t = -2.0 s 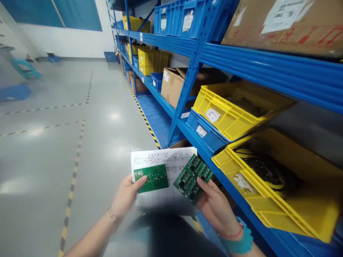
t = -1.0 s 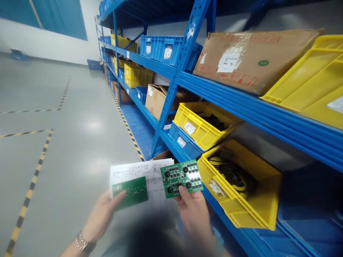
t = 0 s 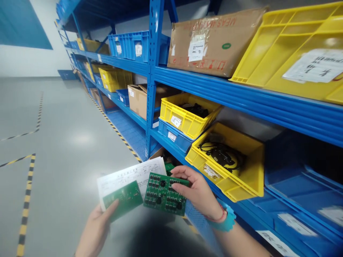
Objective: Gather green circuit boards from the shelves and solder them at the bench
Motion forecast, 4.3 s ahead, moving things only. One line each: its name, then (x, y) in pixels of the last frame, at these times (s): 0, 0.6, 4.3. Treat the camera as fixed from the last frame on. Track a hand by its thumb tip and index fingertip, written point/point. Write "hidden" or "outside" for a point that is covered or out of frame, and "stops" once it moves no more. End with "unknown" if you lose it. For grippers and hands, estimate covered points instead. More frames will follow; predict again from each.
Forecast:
green circuit board with black components: (166, 193) (184, 165) hidden
yellow bin with black cables: (227, 162) (227, 162) (210, 182)
left hand: (118, 200)/(119, 189) (118, 220)/(124, 213) unknown
right hand: (173, 183)/(171, 173) (193, 163)/(192, 159) (225, 152)/(228, 152)

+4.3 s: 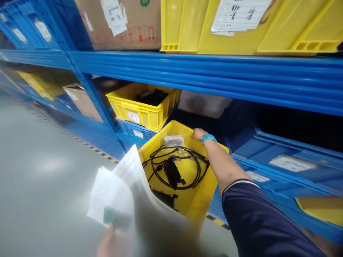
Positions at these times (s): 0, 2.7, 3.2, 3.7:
yellow bin with black cables: (180, 175) (188, 145) hidden hidden
right hand: (191, 134)/(193, 133) (186, 157)/(183, 155) (68, 153)/(71, 157) unknown

